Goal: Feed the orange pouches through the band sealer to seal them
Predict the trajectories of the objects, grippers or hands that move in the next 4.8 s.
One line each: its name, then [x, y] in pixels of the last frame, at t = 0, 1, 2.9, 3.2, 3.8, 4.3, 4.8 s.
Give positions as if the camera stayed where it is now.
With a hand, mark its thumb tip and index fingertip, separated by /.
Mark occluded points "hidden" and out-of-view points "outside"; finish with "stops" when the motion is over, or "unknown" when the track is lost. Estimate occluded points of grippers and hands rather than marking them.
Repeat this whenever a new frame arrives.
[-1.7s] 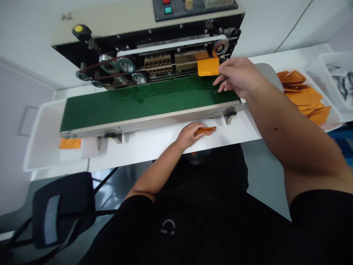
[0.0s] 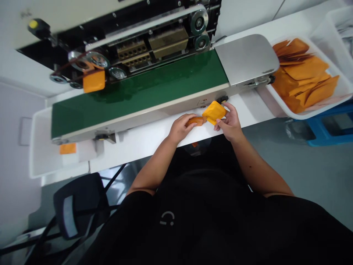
orange pouch: [215, 113] [205, 126] [154, 61] stops
orange pouch: hidden hidden hidden hidden [208, 120] [213, 113] [219, 118]
stack of orange pouches: [196, 121] [196, 133] [197, 129] [196, 128] [194, 122] stops
left hand: [197, 124]/[196, 116] [198, 136]/[203, 130] [197, 131]/[200, 125] [197, 130]/[200, 124] [195, 125]/[197, 117] stops
right hand: [215, 120]/[223, 104] [209, 129]/[209, 127] unknown

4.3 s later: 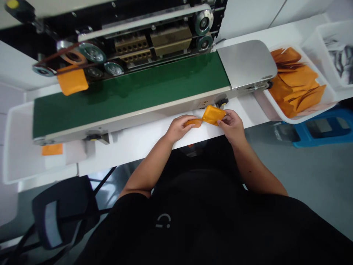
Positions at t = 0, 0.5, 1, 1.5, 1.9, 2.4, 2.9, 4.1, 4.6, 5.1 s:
orange pouch: [213, 115] [221, 120] [197, 118] [226, 41] [205, 44] [176, 53] stops
orange pouch: hidden hidden hidden hidden hidden hidden hidden [212, 122] [235, 50] [214, 42]
right hand: [217, 121]/[220, 115] [227, 112]/[225, 117] [203, 127]/[205, 105] [238, 49]/[237, 44] [218, 47]/[215, 51] [214, 103]/[214, 106] [203, 128]/[202, 127] [219, 121]/[220, 121] [241, 64]/[243, 59] [221, 51]/[221, 50]

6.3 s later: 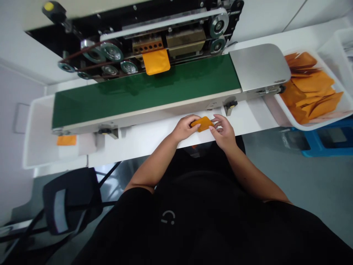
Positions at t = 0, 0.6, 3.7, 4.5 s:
stack of orange pouches: [202, 124] [242, 96] [91, 69] [91, 69]
stack of orange pouches: hidden hidden [239, 119] [202, 124]
left hand: [202, 125]/[202, 121] [201, 128]/[203, 119] [205, 135]/[204, 119] [203, 127]/[202, 118]
right hand: [209, 128]/[212, 116] [244, 105]/[257, 84] [242, 119]/[235, 112] [206, 124]/[202, 118]

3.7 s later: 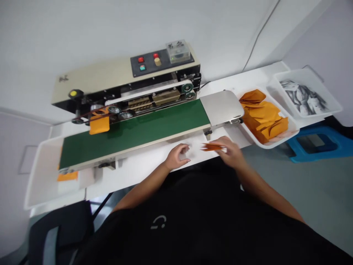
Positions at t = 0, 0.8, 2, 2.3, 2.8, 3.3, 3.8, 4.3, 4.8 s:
stack of orange pouches: [213, 147] [189, 150] stops
orange pouch: hidden hidden hidden [195, 147] [191, 99] [176, 102] [87, 135] stops
left hand: [190, 161]/[189, 147] [190, 153]/[188, 145] [189, 151]/[186, 143] [188, 152]/[187, 144] [188, 152]/[188, 145] [189, 153]/[188, 145] [189, 152]/[187, 146] [191, 154]/[188, 143] [188, 151]/[187, 142]
right hand: [216, 148]/[210, 142] [192, 150]/[188, 145] [195, 152]/[191, 146] [206, 147]/[205, 144] [210, 98]/[213, 98] [190, 98]/[191, 100] [194, 156]/[193, 145] [194, 150]/[196, 144] [205, 151]/[205, 149]

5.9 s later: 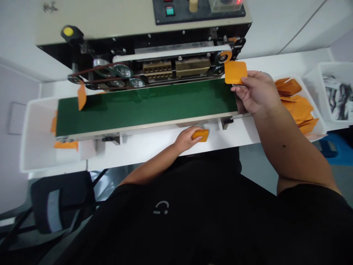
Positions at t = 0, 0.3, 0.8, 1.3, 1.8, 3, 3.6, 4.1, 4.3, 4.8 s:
orange pouch: [236, 72] [219, 74] [64, 97] [64, 97] [64, 97] [64, 97] [64, 97] hidden hidden hidden
orange pouch: hidden hidden hidden hidden [212, 134] [211, 75] [181, 80] stops
orange pouch: hidden hidden hidden hidden hidden hidden hidden [214, 131] [216, 135] [256, 80]
right hand: [240, 78]/[242, 75] [223, 75]/[225, 72] [209, 138]/[209, 134] [209, 137]/[210, 134] [219, 137]/[219, 137] [225, 80]/[226, 75] [202, 138]/[202, 132] [218, 134]/[220, 131] [221, 137]/[219, 137] [253, 87]/[252, 90]

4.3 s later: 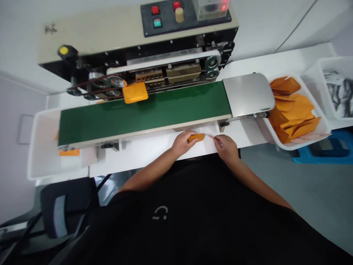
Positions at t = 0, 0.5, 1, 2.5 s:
stack of orange pouches: [196, 138] [196, 137] [196, 138] [226, 122]
orange pouch: [214, 138] [246, 83] hidden [135, 92]
right hand: [217, 140]/[216, 140] [244, 90]/[244, 93] unknown

